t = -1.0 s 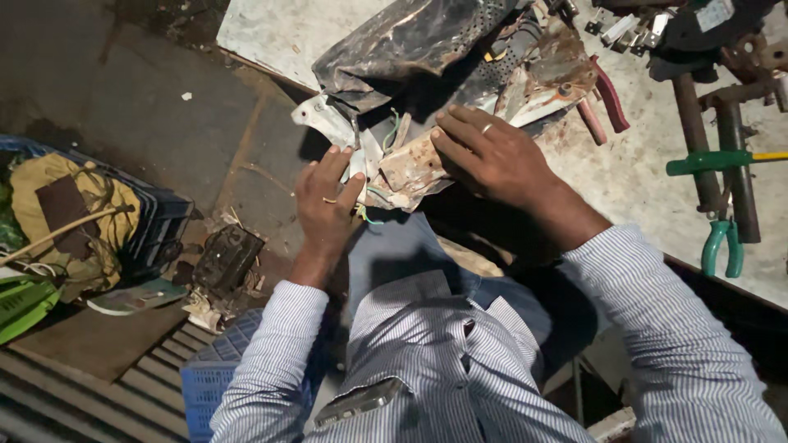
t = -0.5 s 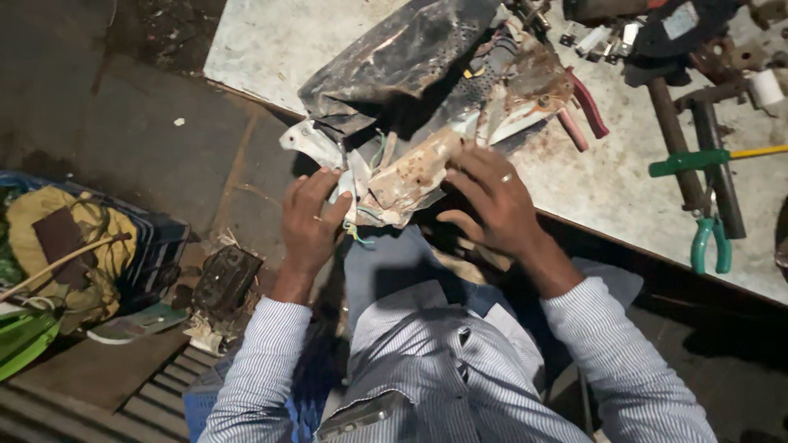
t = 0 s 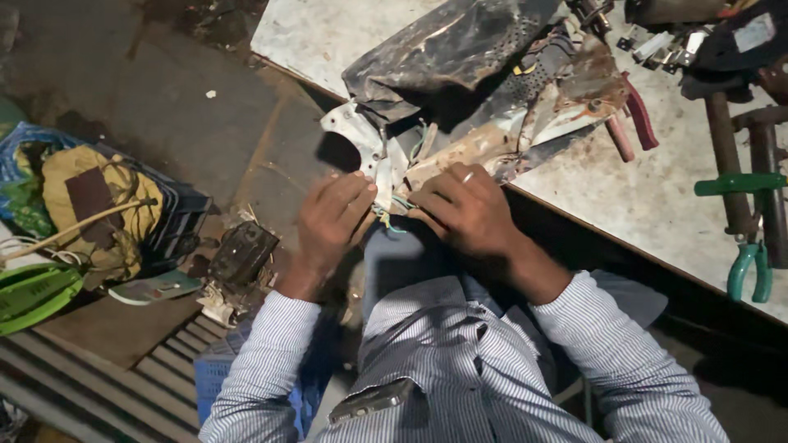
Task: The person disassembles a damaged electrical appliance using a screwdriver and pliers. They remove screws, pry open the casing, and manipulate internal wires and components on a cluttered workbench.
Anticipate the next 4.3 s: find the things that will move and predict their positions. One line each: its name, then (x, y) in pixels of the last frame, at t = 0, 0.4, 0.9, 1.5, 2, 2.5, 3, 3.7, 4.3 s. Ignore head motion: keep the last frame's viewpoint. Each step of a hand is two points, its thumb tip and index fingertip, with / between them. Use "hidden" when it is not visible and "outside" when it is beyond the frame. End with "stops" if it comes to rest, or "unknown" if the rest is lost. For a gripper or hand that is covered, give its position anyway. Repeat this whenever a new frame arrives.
left hand: (376, 208)/(372, 188) (370, 212)/(366, 207) (367, 208)/(362, 200) (388, 217)/(379, 217) (372, 217)/(379, 227) (368, 226)/(372, 239) (373, 232)/(377, 242) (366, 223)/(367, 223) (403, 84)/(363, 45)
right hand: (416, 215)/(415, 196) (414, 187)/(415, 183) (410, 190)/(408, 185) (409, 190)/(412, 186) (412, 180)/(417, 178) (406, 182)/(420, 174) (399, 156)/(411, 152) (462, 178)/(471, 170) (467, 200)/(473, 189)

